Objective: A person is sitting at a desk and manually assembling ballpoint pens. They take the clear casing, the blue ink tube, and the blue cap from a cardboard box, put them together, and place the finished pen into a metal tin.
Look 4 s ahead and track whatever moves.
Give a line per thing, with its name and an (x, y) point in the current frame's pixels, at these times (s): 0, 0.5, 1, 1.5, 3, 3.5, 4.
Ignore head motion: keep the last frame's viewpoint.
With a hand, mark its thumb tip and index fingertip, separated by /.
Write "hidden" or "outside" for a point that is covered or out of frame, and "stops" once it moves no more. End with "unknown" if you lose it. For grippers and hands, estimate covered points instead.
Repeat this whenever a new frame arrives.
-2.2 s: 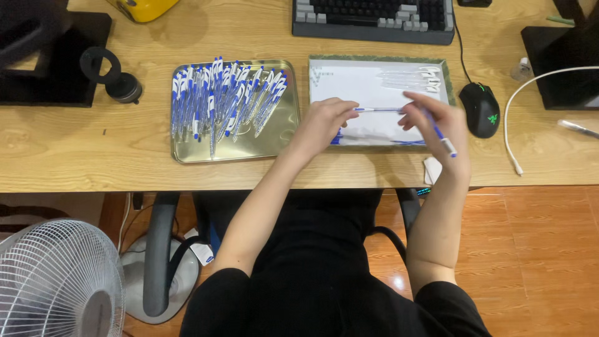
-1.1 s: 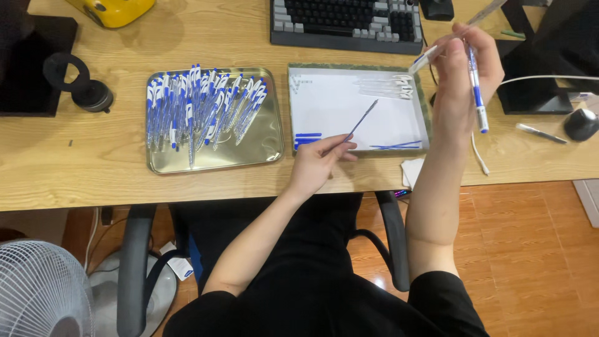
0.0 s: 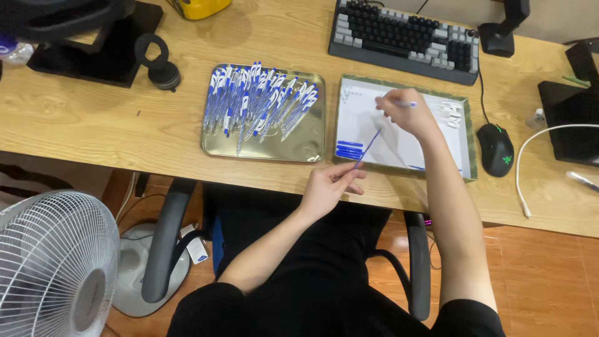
blue and white ballpoint pen: (402, 104) (410, 153) (460, 165) (464, 157) (417, 182) (422, 188) (407, 205)
blue ink tube: (369, 148) (363, 136) (448, 154) (431, 165) hidden hidden hidden
clear pen casing with white clip: hidden hidden hidden hidden (357, 198) (361, 155) (362, 163)
blue pen cap: hidden hidden hidden hidden hidden (333, 142) (341, 156)
left hand: (355, 172)/(360, 160) (356, 163)/(361, 152) (305, 123)/(310, 117) (287, 122)/(286, 120) (372, 181)/(376, 155) (349, 149)/(347, 133) (359, 163)/(358, 145)
right hand: (378, 102)/(379, 107) (362, 139)/(354, 134) (447, 156)/(439, 155) (429, 144)/(425, 135) (375, 160)/(371, 160) (391, 159)/(396, 146) (372, 170)/(376, 168)

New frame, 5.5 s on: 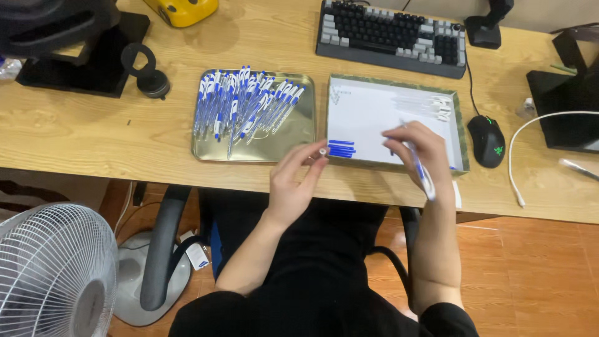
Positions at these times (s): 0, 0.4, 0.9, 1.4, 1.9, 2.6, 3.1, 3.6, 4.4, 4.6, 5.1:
blue and white ballpoint pen: (419, 167) (364, 136) (377, 169) (388, 163) (479, 113) (421, 113) (399, 109) (371, 117) (467, 156) (460, 155) (421, 159)
clear pen casing with white clip: (322, 153) (318, 150) (323, 147) (366, 123) (450, 60) (425, 96) hidden hidden hidden hidden hidden
blue ink tube: hidden hidden hidden (354, 136) (352, 124) (326, 113) (319, 117) (304, 116) (432, 158) (424, 162) hidden
blue pen cap: (391, 151) (343, 136) hidden hidden hidden hidden hidden hidden hidden hidden hidden
clear pen casing with white clip: hidden hidden hidden hidden hidden hidden hidden hidden (293, 100) (296, 104) (304, 129)
left hand: (327, 159)/(326, 141) (322, 155)/(322, 142) (289, 136)/(289, 130) (336, 153)/(342, 150) (332, 155)/(336, 149) (310, 141)/(315, 137) (295, 139)/(296, 135) (283, 138)/(286, 135) (288, 117)/(279, 111) (285, 123)/(275, 110) (300, 141)/(303, 135)
right hand: (383, 141)/(386, 133) (341, 126)/(335, 124) (338, 148)/(331, 135) (360, 123)/(362, 113) (468, 53)/(478, 25) (422, 92)/(418, 89) (355, 80)/(358, 89) (334, 101)/(330, 97) (432, 152)/(426, 149) (427, 154)/(421, 153) (393, 140)/(383, 127)

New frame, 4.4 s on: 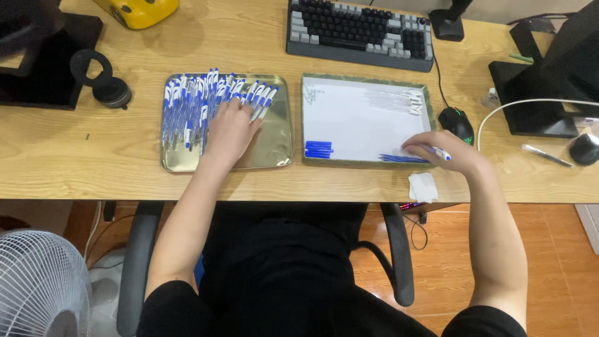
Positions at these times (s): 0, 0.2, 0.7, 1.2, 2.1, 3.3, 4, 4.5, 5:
blue and white ballpoint pen: (437, 152) (430, 151) (395, 159) (362, 188) (394, 202) (399, 208) (334, 146) (343, 156) (359, 132)
clear pen casing with white clip: (263, 103) (266, 107) (276, 134) (325, 194) (334, 157) (351, 182) (283, 146) (291, 128) (320, 94)
blue pen cap: hidden hidden hidden hidden (308, 152) (369, 180) (315, 130) stops
left hand: (259, 121)/(249, 115) (257, 127)/(245, 115) (273, 147)/(275, 140) (328, 181)/(333, 165) (327, 161)/(317, 149) (358, 181)/(362, 176) (284, 148)/(282, 140) (255, 131)/(250, 118) (309, 144)/(315, 136)
right hand: (404, 150)/(398, 146) (400, 152)/(394, 151) (366, 141)/(355, 129) (330, 165)/(327, 152) (347, 172)/(354, 168) (363, 183)/(366, 180) (314, 137)/(310, 132) (305, 140)/(295, 132) (317, 98)/(315, 93)

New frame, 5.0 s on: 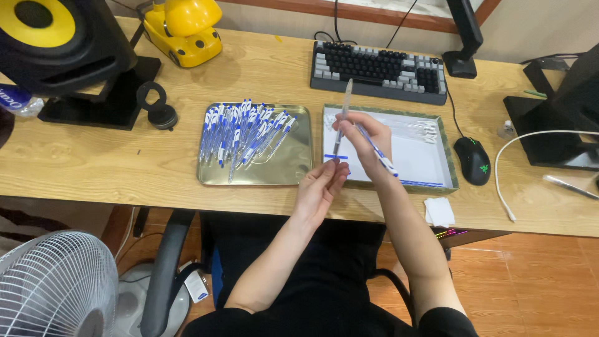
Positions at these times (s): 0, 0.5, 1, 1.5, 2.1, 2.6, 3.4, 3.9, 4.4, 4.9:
blue and white ballpoint pen: (377, 152) (482, 99) (421, 141) (398, 163) (375, 132) (346, 127) (388, 186) (416, 185) (410, 179) (393, 170)
clear pen casing with white clip: (343, 119) (447, 50) (426, 130) hidden hidden hidden hidden hidden hidden hidden
blue ink tube: (338, 142) (333, 134) (324, 132) (344, 148) (326, 139) (333, 144) (348, 158) (405, 167) (405, 181) hidden
left hand: (332, 164)/(337, 158) (323, 161)/(329, 159) (307, 154)/(307, 152) (323, 163)/(322, 159) (305, 162)/(303, 158) (312, 165)/(312, 161) (327, 170)/(327, 170) (299, 136)/(300, 129) (275, 141)/(274, 131) (255, 161)/(257, 143)
right hand: (340, 121)/(338, 117) (440, 59)/(447, 63) (418, 126)/(418, 128) (367, 137)/(357, 133) (366, 133)/(372, 134) (355, 127)/(357, 130) (350, 162)/(342, 158) (416, 168)/(408, 169) (403, 175)/(400, 175) (372, 160)/(366, 154)

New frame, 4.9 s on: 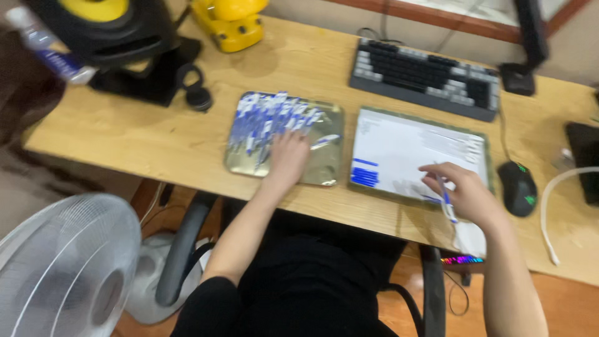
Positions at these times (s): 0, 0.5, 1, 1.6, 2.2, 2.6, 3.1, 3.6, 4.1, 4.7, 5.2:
blue and white ballpoint pen: (446, 198) (446, 203) (444, 220) (454, 227) (433, 229) (443, 226) (423, 214) (468, 217) (477, 209) (518, 215) (483, 208)
clear pen casing with white clip: (320, 143) (396, 160) (403, 188) (409, 180) (405, 177) (415, 184) (398, 176) (457, 178) (470, 177) (455, 161) (465, 158)
blue pen cap: hidden hidden hidden (389, 158) (390, 170) (391, 174) (377, 165) hidden hidden hidden hidden
left hand: (303, 150)/(309, 133) (378, 174)/(385, 162) (397, 198)/(411, 183) (396, 167)/(402, 154) (402, 175)/(403, 163) (398, 179)/(397, 169) (378, 162)/(380, 159) (398, 169)/(393, 167) (398, 176)/(388, 172) (415, 172)/(420, 164) (432, 192)/(436, 185)
right hand: (425, 181)/(420, 174) (414, 170)/(406, 159) (408, 187)/(415, 184) (434, 191)/(441, 180) (413, 191)/(414, 186) (439, 188)/(428, 177) (398, 184)/(403, 178) (448, 178)/(454, 177) (464, 178)/(470, 172) (515, 172)/(495, 160) (458, 166)/(464, 159)

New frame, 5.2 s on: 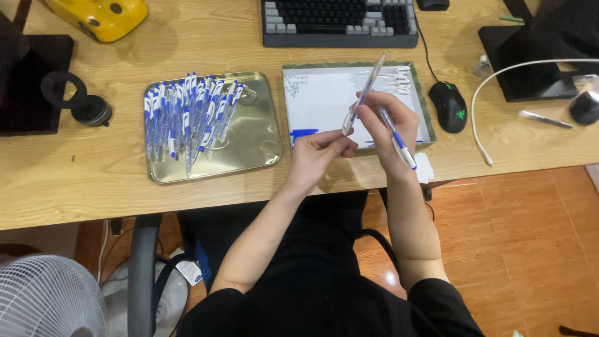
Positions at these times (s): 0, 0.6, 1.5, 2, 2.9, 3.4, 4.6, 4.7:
blue and white ballpoint pen: (397, 138) (403, 74) (378, 79) (327, 76) (420, 145) (421, 138) (366, 168) (365, 172)
clear pen casing with white clip: (364, 92) (388, 51) hidden hidden hidden hidden hidden hidden
blue ink tube: (355, 112) (338, 113) (300, 103) (278, 102) (391, 138) (392, 138) hidden hidden
left hand: (349, 139)/(351, 129) (321, 141)/(324, 130) (288, 133)/(287, 124) (277, 131)/(279, 124) (248, 119)/(242, 111) (229, 134)/(228, 121) (327, 161)/(334, 147) (329, 167)/(335, 155)
right hand: (359, 105)/(362, 94) (396, 55)/(396, 53) (340, 51)/(334, 65) (301, 79)/(317, 98) (418, 134)/(404, 134) (412, 127)/(401, 122) (330, 151)/(323, 151) (326, 157)/(321, 154)

